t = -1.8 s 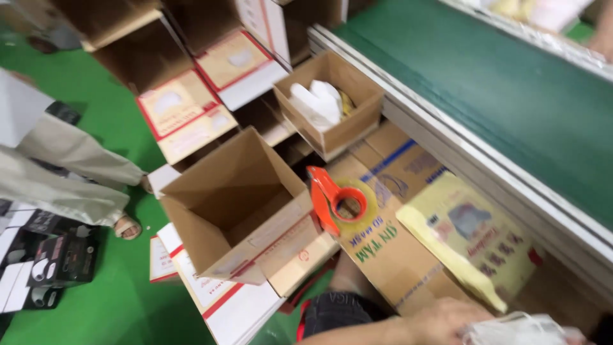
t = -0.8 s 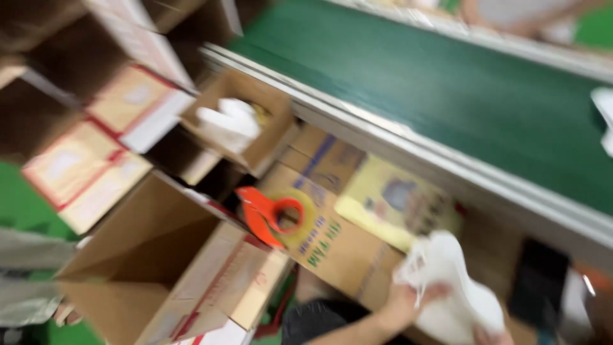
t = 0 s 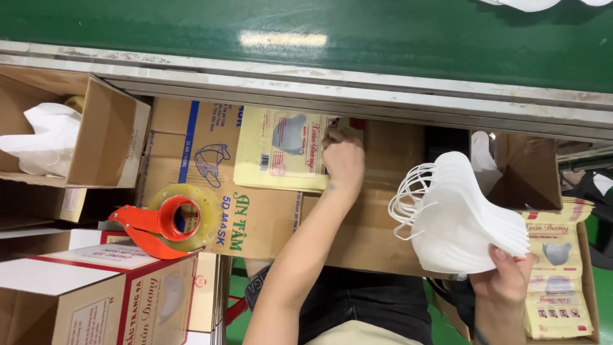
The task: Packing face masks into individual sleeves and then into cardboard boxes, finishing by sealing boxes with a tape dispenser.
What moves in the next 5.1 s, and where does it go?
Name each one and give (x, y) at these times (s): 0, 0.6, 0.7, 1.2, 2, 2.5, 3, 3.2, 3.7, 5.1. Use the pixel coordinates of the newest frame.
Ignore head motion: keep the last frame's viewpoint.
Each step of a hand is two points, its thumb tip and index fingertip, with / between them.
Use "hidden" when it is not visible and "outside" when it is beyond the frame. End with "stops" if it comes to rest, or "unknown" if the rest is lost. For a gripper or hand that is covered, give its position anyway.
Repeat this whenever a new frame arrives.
stack of white face masks: (465, 218) (435, 220) (432, 225) (412, 238) (375, 248) (370, 250) (370, 244) (362, 291) (372, 244) hidden
yellow printed mask sleeve: (290, 149) (265, 191) (258, 196) (271, 196) (317, 177) (323, 188) (279, 167) (311, 177) (303, 199) (335, 256)
left hand: (346, 142)/(336, 132) (310, 173)/(296, 158) (299, 180)/(290, 170) (303, 208)/(299, 199) (341, 236)/(347, 216) (348, 247)/(353, 224) (303, 202)/(301, 182) (321, 218)/(321, 202) (339, 237)/(343, 217) (341, 240)/(325, 241)
right hand: (496, 249)/(492, 220) (469, 245)/(460, 217) (466, 247)/(455, 218) (450, 251)/(435, 220) (380, 247)/(382, 224) (377, 248)/(374, 234) (412, 265)/(410, 247) (396, 298)/(391, 267) (383, 231)/(376, 216) (358, 223)/(355, 215)

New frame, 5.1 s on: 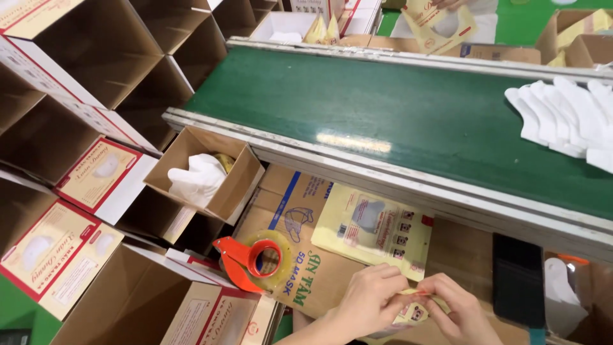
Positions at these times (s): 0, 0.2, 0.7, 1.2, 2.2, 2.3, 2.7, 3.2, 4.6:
stack of white face masks: hidden (381, 318) (284, 211) (288, 202) stops
yellow printed mask sleeve: (402, 314) (400, 300) (287, 205) (291, 201) (285, 203) stops
stack of white face masks: (565, 117) (565, 117) (565, 117) outside (419, 290) (424, 302) (428, 311) (422, 315) (516, 327)
yellow printed mask sleeve: (374, 228) (374, 228) (374, 228) (374, 228) (374, 228) (374, 228) (374, 228) (374, 228) (389, 224)
left hand: (411, 299)/(396, 296) (406, 290)/(387, 283) (276, 200)/(265, 182) (351, 211)/(344, 182) (407, 303)/(401, 276) (408, 308)/(403, 280) (418, 320)/(413, 285) (418, 318)/(411, 298) (416, 243)/(407, 238)
right hand: (424, 300)/(422, 291) (440, 296)/(440, 288) (445, 284)/(454, 252) (488, 140)/(530, 96) (421, 332)/(456, 265) (416, 330)/(454, 265) (412, 335)/(451, 273) (417, 340)/(450, 283) outside/(551, 336)

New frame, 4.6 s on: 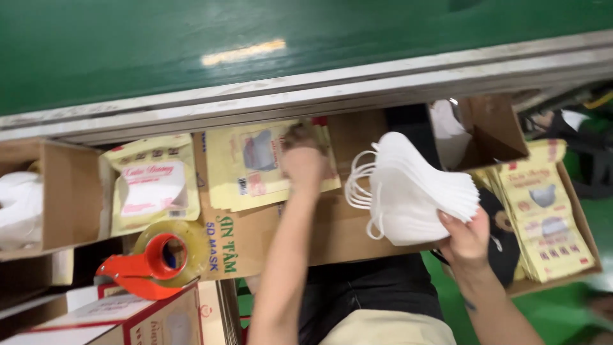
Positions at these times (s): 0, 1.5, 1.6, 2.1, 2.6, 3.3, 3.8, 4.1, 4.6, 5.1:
stack of white face masks: (417, 194) hidden hidden hidden hidden (239, 248) (158, 198) (136, 194) (162, 190) (162, 190)
yellow printed mask sleeve: (270, 161) (286, 271) (284, 279) (274, 299) (271, 296) (246, 223) (162, 186) (145, 186) (160, 187) (160, 187)
yellow printed mask sleeve: hidden (315, 189) (315, 183) (273, 168) (269, 171) stops
left hand: (316, 154)/(306, 153) (283, 286)/(273, 266) (276, 291)/(267, 280) (284, 309)/(273, 303) (289, 294)/(284, 286) (247, 239)/(213, 211) (205, 181)/(193, 163) (185, 191)/(175, 174) (282, 245)/(275, 234) (305, 245)/(300, 246)
right hand: (442, 213)/(443, 188) (338, 212)/(337, 189) (309, 214)/(313, 182) (273, 214)/(260, 178) (308, 275)/(298, 268) (342, 227)/(340, 209) (363, 219)/(357, 195) (357, 222)/(350, 197) (331, 234)/(320, 211) (342, 11)/outside

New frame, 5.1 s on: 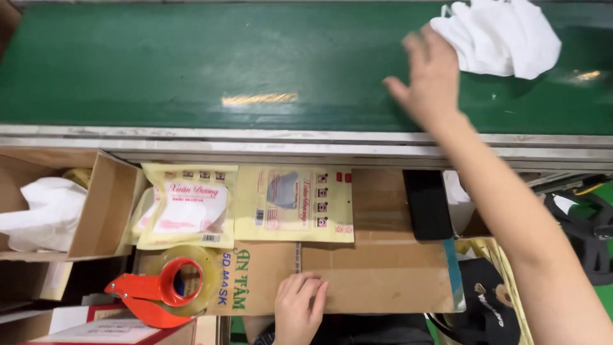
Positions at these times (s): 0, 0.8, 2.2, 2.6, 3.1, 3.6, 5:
yellow printed mask sleeve: (294, 203) (294, 203) (291, 202) (293, 200) (325, 219) (362, 291) hidden
stack of white face masks: (498, 38) (383, 263) (445, 248) (433, 250) (381, 278) hidden hidden
left hand: (324, 284)/(320, 284) (352, 279)/(347, 250) (335, 206)/(325, 208) (327, 202)/(317, 193) (352, 265)/(356, 249) (400, 310)/(392, 273) unknown
right hand: (389, 83)/(411, 40) (419, 276)/(404, 235) (477, 277)/(470, 251) (463, 274)/(457, 248) (393, 278)/(385, 254) (388, 296)/(383, 276) unknown

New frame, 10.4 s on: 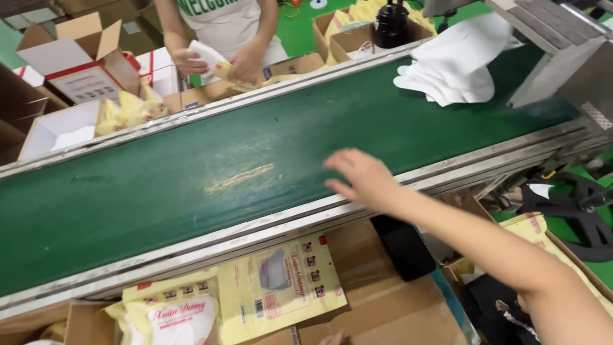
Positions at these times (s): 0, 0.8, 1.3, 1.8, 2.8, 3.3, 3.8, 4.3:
stack of white face masks: (450, 69) (420, 86) (354, 308) (356, 323) (438, 307) (423, 307) (417, 314) (423, 317)
yellow printed mask sleeve: (281, 287) (281, 287) (281, 287) (281, 287) (281, 287) (280, 296) (279, 297) (279, 306)
right hand: (332, 184)/(330, 166) (400, 107)/(417, 75) (380, 290)/(361, 268) (361, 266)/(343, 278) (468, 330)/(458, 303) (456, 322)/(453, 297) (446, 319)/(440, 296) (449, 320)/(441, 298)

